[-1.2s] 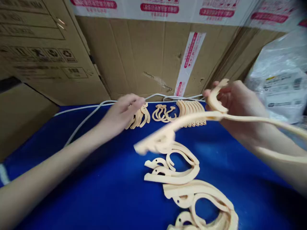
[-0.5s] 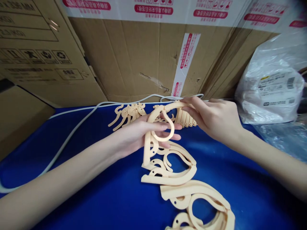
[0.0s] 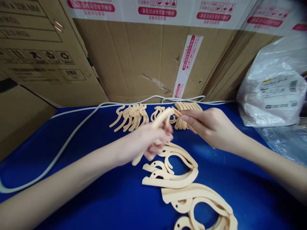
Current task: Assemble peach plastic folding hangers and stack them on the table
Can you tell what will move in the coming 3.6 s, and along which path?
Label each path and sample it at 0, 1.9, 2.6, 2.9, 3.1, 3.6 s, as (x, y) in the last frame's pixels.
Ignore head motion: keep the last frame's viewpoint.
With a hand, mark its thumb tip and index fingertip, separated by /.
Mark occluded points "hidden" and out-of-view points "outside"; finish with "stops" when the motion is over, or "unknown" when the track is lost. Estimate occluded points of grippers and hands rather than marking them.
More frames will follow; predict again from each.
peach folding hanger: (161, 121) (179, 105) (216, 117) (217, 116) (192, 97) (173, 116)
peach hanger hook: hidden (148, 121) (163, 111) (162, 114) hidden hidden
peach hanger extension tip: hidden hidden (243, 149) (244, 153) (160, 124) (157, 136)
left hand: (168, 137)/(166, 131) (153, 101)/(143, 122) (164, 106)/(164, 116) (167, 105)/(161, 107) (171, 96)/(178, 117) (168, 115)/(174, 122)
right hand: (183, 117)/(180, 123) (183, 105)/(175, 104) (197, 87)/(183, 95) (201, 88)/(192, 87) (208, 80)/(210, 78) (179, 116)/(182, 118)

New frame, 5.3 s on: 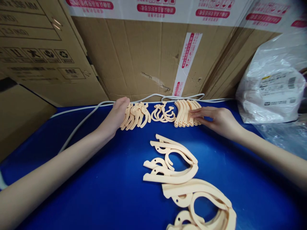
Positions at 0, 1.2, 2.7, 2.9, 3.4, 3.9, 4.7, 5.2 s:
peach folding hanger: (173, 163) (173, 163) (173, 163) (172, 159) (183, 133) (243, 122) (162, 122) (166, 130)
peach hanger arm: hidden hidden hidden hidden hidden hidden (186, 108) (204, 99)
peach hanger hook: hidden hidden hidden hidden hidden (274, 100) (167, 126) hidden
peach hanger extension tip: hidden hidden hidden hidden (151, 127) (130, 110) hidden hidden
left hand: (129, 100)/(130, 97) (179, 124)/(182, 122) (156, 147)/(157, 143) (157, 136)/(157, 138) (164, 104)/(162, 115) (136, 101)/(131, 106) (174, 124)/(175, 118) (168, 137)/(170, 133)
right hand: (197, 119)/(189, 118) (195, 118)/(189, 117) (173, 152)/(169, 145) (165, 144)/(164, 137) (174, 109)/(171, 109) (189, 91)/(184, 99) (180, 110)/(180, 107) (194, 92)/(192, 101)

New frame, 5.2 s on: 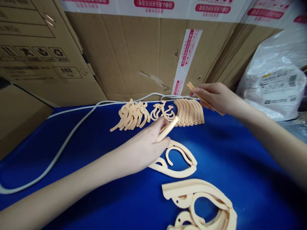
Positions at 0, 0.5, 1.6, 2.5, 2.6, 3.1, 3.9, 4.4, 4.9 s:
peach folding hanger: (166, 130) (163, 123) (156, 132) (181, 111) (185, 112) (192, 119) (199, 98) (176, 115) (205, 84)
peach hanger arm: (204, 98) (199, 108) (198, 109) hidden hidden hidden hidden hidden hidden
peach hanger hook: hidden hidden hidden (153, 132) (153, 132) (160, 123) (157, 122) stops
peach hanger extension tip: hidden hidden hidden hidden hidden (242, 160) (183, 142) (158, 133) (137, 105)
left hand: (168, 137)/(169, 133) (173, 127)/(169, 127) (180, 124)/(163, 123) (165, 108)/(154, 125) (163, 107)/(151, 125) (160, 100)/(154, 118) (167, 91)/(166, 110) (167, 114)/(170, 124) (140, 95)/(142, 104)
right hand: (193, 91)/(192, 100) (194, 101)/(196, 100) (195, 96)/(195, 98) (184, 111)/(178, 106) (186, 110)/(179, 107) (181, 110)/(182, 119) (213, 77)/(215, 74) (179, 119)/(181, 121) (200, 82)/(198, 87)

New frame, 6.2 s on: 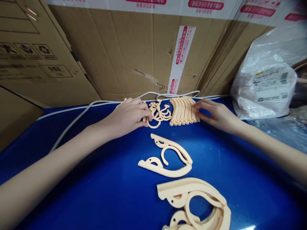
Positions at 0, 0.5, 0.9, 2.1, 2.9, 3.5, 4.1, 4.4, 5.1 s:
peach folding hanger: (167, 157) (167, 157) (167, 157) (212, 119) (162, 101) (157, 123) (145, 119) (145, 118) (145, 112)
peach hanger arm: hidden hidden hidden hidden (187, 82) (181, 110) (199, 104) (198, 106) (196, 108)
peach hanger hook: hidden hidden hidden (263, 108) (159, 111) (165, 124) hidden hidden hidden
left hand: (149, 123)/(149, 122) (151, 120)/(151, 120) (156, 142)/(154, 139) (141, 96)/(139, 107) (163, 112)/(163, 114) (168, 140)/(173, 123) (147, 128)/(147, 118) (145, 122)/(145, 116) (156, 110)/(145, 111)
right hand: (197, 115)/(195, 114) (197, 116)/(193, 115) (167, 149)/(167, 143) (176, 91)/(176, 105) (190, 89)/(200, 85) (177, 108)/(176, 112) (195, 99)/(194, 102) (196, 102)/(193, 100) (196, 103)/(192, 98)

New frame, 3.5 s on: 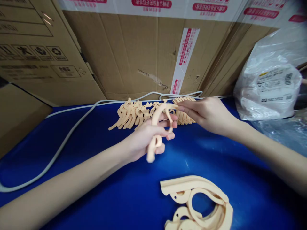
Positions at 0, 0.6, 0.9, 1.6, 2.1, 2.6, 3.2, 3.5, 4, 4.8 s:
peach folding hanger: (161, 121) (149, 118) (149, 117) (150, 111) (140, 117) (187, 110) (191, 119) (222, 117) (192, 101) (177, 115)
peach hanger arm: (185, 109) (202, 104) (201, 106) (199, 109) (199, 110) hidden hidden hidden hidden hidden
peach hanger hook: (169, 123) hidden hidden hidden hidden (166, 127) (166, 131) (145, 93) hidden hidden
peach hanger extension tip: hidden hidden hidden hidden hidden hidden (204, 151) (259, 85) (183, 146) (158, 117)
left hand: (172, 138)/(176, 122) (150, 127)/(151, 117) (149, 121)/(148, 115) (161, 109)/(149, 110) (161, 99)/(148, 109) (172, 107)/(175, 118) (167, 116)/(163, 128) (144, 98)/(144, 109) (152, 92)/(156, 108) (163, 113)/(165, 123)
right hand: (180, 108)/(179, 111) (198, 99)/(197, 102) (198, 102)/(196, 100) (199, 103)/(195, 98) (196, 101)/(193, 95) (187, 102)/(188, 109) (184, 111)/(184, 115) (190, 92)/(185, 102) (211, 77)/(220, 70) (175, 115)/(181, 124)

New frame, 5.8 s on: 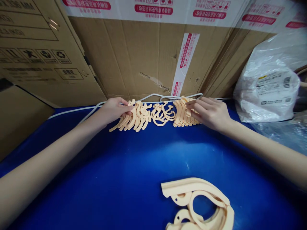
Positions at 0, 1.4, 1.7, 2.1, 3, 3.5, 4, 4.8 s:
peach folding hanger: (191, 110) (185, 111) (184, 111) (183, 110) (183, 111) hidden hidden hidden
left hand: (134, 107)/(129, 107) (148, 112)/(145, 115) (146, 113)/(144, 116) (171, 128)/(172, 115) (168, 118)/(168, 107) (147, 116)/(144, 115) (147, 114)/(144, 116) (146, 110)/(148, 108)
right hand: (189, 109)/(189, 111) (185, 113)/(178, 115) (186, 113)/(178, 115) (185, 113)/(180, 114) (186, 113)/(180, 114) (188, 116)/(180, 116) (197, 143)/(187, 141) (181, 187)/(176, 183)

